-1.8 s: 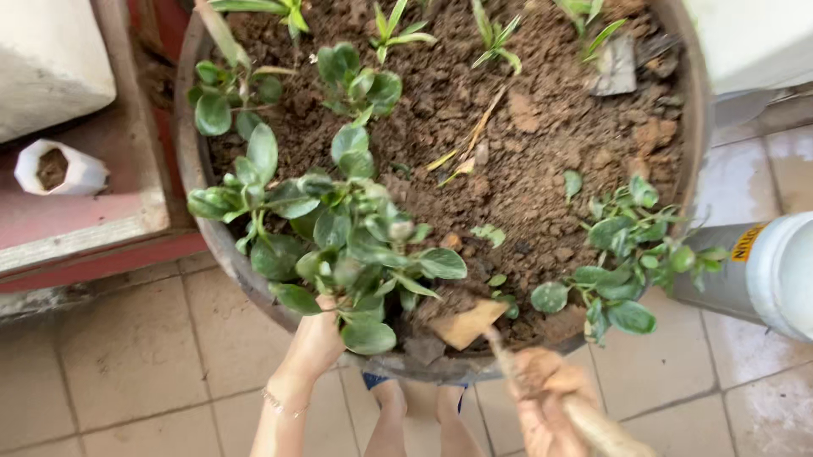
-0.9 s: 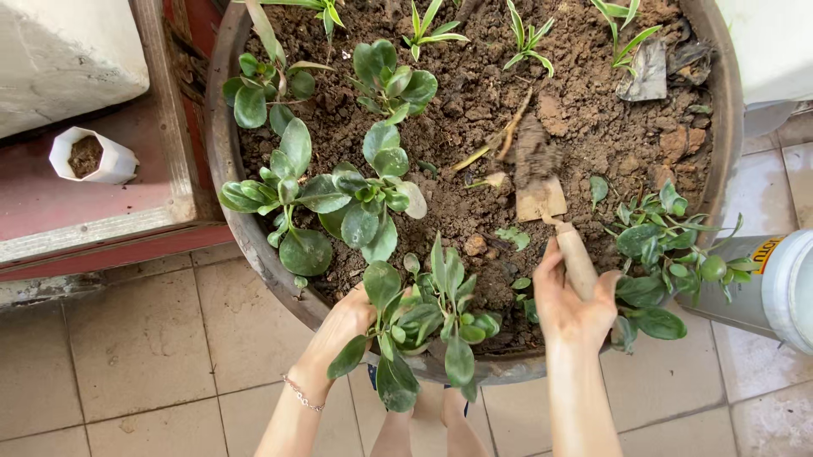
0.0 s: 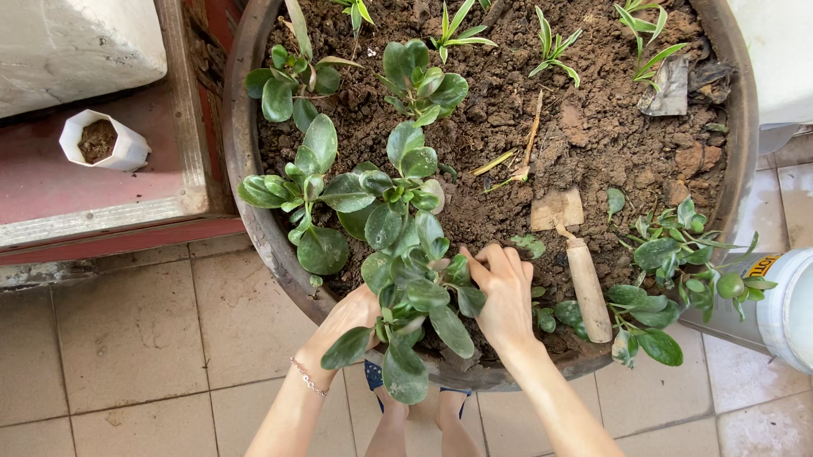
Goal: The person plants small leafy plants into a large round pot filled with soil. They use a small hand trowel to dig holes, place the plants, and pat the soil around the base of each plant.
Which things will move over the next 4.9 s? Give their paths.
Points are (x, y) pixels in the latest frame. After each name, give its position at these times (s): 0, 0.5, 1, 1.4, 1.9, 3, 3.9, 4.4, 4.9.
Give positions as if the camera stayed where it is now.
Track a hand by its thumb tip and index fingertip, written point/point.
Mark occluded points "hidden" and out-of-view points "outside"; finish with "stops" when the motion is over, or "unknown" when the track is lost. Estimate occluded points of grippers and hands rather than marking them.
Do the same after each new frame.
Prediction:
leafy plant with large oval leaves: (409, 294) (411, 292) (413, 286) (415, 280) (412, 277) (436, 333) (420, 314) (407, 333) (407, 333)
left hand: (410, 323)/(407, 287) (386, 317)/(401, 297) (390, 302)/(416, 296) (399, 298)/(409, 278) (402, 302)/(409, 275) (387, 335)/(416, 299) (409, 304)/(423, 253) (392, 337)/(416, 286) (404, 325)/(422, 283)
right hand: (466, 284)/(463, 251) (497, 317)/(501, 284) (459, 335)/(474, 306) (465, 334)/(470, 311) (416, 343)/(434, 302) (433, 251)/(418, 230) (447, 341)/(452, 300) (424, 321)/(452, 267) (440, 318)/(448, 274)

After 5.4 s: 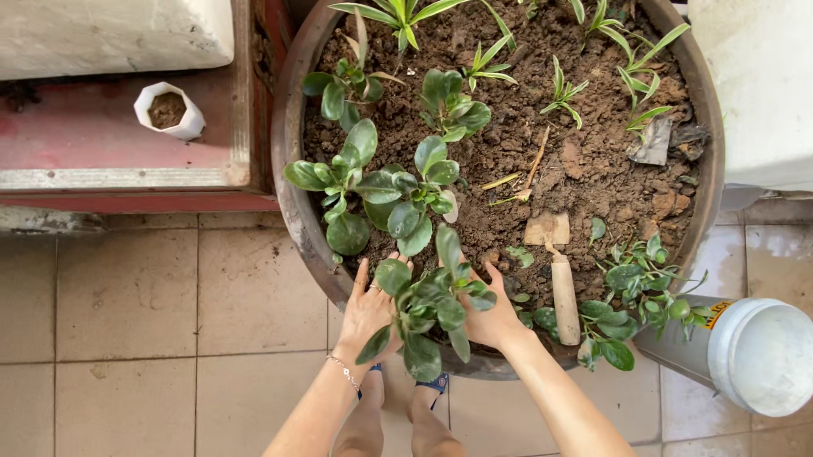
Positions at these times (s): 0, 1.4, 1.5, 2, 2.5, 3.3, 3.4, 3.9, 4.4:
left hand: (407, 311)/(411, 265) (347, 352)/(370, 303) (348, 335)/(355, 293) (375, 326)/(402, 293) (331, 330)/(365, 301) (515, 437)/(550, 409) (506, 348)/(504, 326) (489, 264)/(493, 255) (494, 267)/(501, 259)
right hand: (456, 314)/(441, 273) (474, 360)/(487, 318) (504, 351)/(509, 319) (434, 301)/(426, 307) (446, 316)/(447, 296) outside/(586, 418) outside/(617, 433) (654, 439)/(623, 412) (635, 432)/(605, 406)

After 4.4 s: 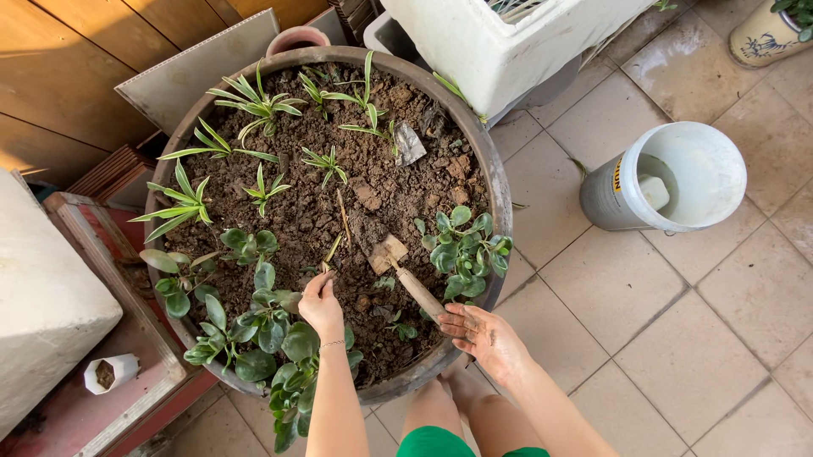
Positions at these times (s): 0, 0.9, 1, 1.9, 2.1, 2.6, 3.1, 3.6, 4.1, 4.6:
left hand: (328, 280)/(328, 271) (379, 330)/(370, 321) (397, 332)/(391, 317) (421, 235)/(413, 241) (471, 174)/(449, 172) outside outside outside outside outside
right hand: (470, 307)/(448, 306) (418, 314)/(413, 309) (411, 310)/(404, 313) (473, 235)/(451, 235) (565, 172)/(533, 175) outside outside outside outside outside

